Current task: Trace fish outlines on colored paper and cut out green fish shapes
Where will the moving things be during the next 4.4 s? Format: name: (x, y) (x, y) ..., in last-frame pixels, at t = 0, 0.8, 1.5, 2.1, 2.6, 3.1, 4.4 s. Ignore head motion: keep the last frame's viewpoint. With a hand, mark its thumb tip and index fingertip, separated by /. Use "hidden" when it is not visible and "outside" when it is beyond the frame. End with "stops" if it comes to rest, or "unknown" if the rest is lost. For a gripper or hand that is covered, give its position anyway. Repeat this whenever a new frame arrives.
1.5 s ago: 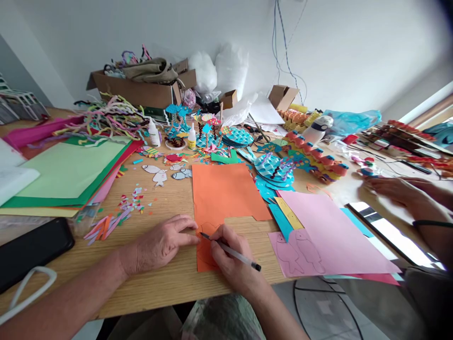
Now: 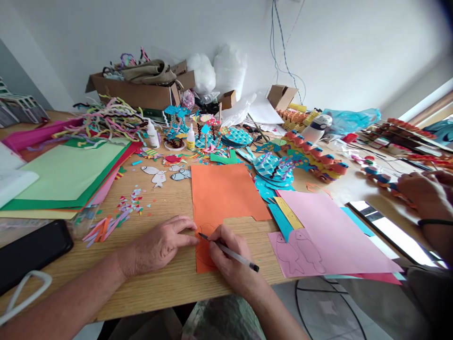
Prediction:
clear pen with black ends: (229, 251) (229, 252) (230, 251) (229, 251) (230, 251) (255, 260) (250, 255)
right hand: (215, 244)/(213, 247) (215, 244)/(213, 248) (215, 244)/(213, 247) (215, 243)/(213, 248) (215, 245)/(213, 248) (235, 245)/(234, 247) (232, 244)/(231, 249)

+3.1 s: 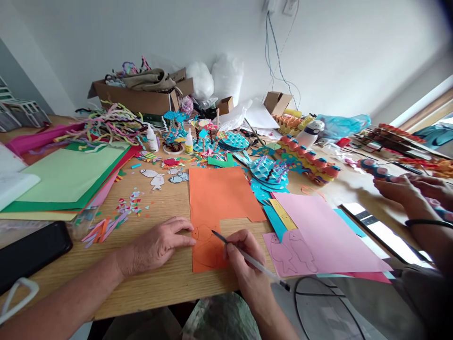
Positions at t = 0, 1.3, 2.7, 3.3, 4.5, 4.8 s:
clear pen with black ends: (248, 258) (244, 254) (246, 253) (251, 254) (237, 269) (224, 262)
left hand: (175, 239)/(198, 246) (176, 234)/(195, 244) (177, 235)/(194, 245) (177, 227)/(194, 231) (176, 230)/(170, 238) (174, 227)/(169, 234)
right hand: (229, 244)/(228, 246) (227, 244)/(225, 248) (228, 244)/(227, 246) (232, 243)/(234, 246) (209, 262)/(217, 248) (197, 257)/(206, 246)

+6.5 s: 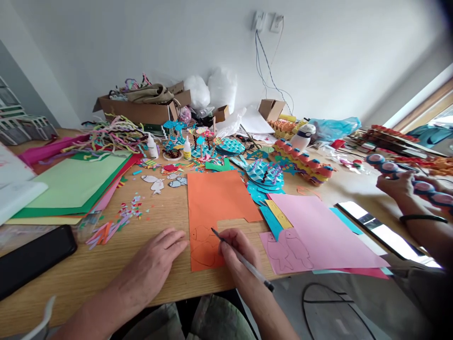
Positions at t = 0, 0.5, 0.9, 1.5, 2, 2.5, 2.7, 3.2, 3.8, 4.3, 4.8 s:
clear pen with black ends: (241, 258) (230, 252) (223, 255) (220, 255) (220, 255) (235, 267) (235, 265) (227, 273) (226, 274) (225, 274) (233, 278)
left hand: (164, 250)/(190, 244) (175, 248)/(194, 243) (176, 249)/(194, 243) (178, 250)/(194, 244) (177, 250)/(194, 244) (167, 249)/(194, 243) (164, 262)/(193, 263) (174, 272)/(198, 264) stops
right hand: (224, 243)/(217, 241) (216, 242)/(212, 241) (210, 246)/(206, 248) (208, 246)/(202, 247) (208, 247)/(202, 246) (219, 254)/(215, 257) (216, 254)/(215, 259) (211, 261)/(207, 265) (211, 261)/(206, 264) (211, 260)/(206, 263) (216, 268)/(212, 272)

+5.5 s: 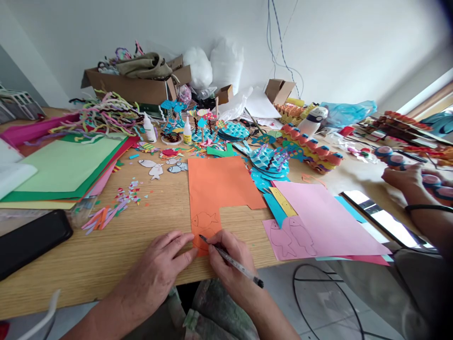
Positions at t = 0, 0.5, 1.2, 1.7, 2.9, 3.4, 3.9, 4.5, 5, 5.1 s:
clear pen with black ends: (229, 260) (236, 264) (230, 261) (237, 265) (237, 263) (230, 263) stops
right hand: (213, 246)/(209, 250) (219, 254)/(215, 258) (215, 247)/(209, 250) (219, 257)/(217, 263) (219, 254)/(215, 258) (214, 252)/(209, 255) stops

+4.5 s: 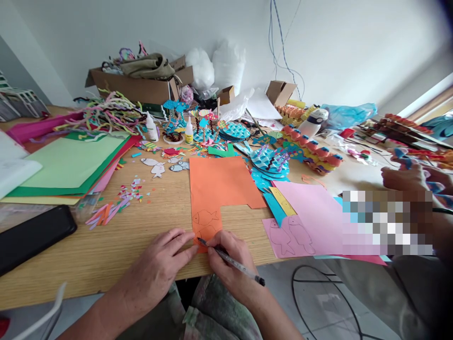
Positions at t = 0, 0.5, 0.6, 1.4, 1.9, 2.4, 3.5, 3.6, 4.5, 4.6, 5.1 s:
clear pen with black ends: (230, 260) (230, 260) (231, 260) (230, 260) (253, 262) (231, 258) (230, 258) (229, 258) (241, 260) (231, 258) (226, 254)
right hand: (214, 249)/(210, 253) (214, 249)/(210, 253) (214, 249)/(210, 253) (214, 249)/(211, 253) (228, 243)/(224, 245) (211, 245)/(211, 250) (211, 246)/(210, 251) (211, 246)/(210, 252) (215, 246)/(214, 251) (212, 247)/(210, 251) (209, 247)/(207, 251)

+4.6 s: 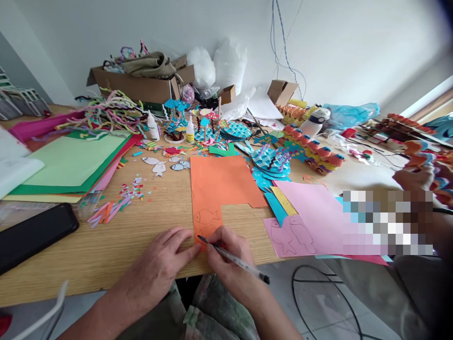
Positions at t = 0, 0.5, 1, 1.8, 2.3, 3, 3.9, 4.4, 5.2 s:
clear pen with black ends: (232, 257) (228, 253) (228, 254) (228, 254) (227, 254) (229, 254) (241, 247) (230, 251) (229, 252)
right hand: (213, 246)/(212, 250) (210, 245)/(209, 250) (210, 246)/(209, 250) (210, 246)/(210, 250) (210, 246)/(210, 250) (210, 245)/(210, 250) (219, 239)/(220, 243) (211, 243)/(211, 248) (210, 244)/(212, 250)

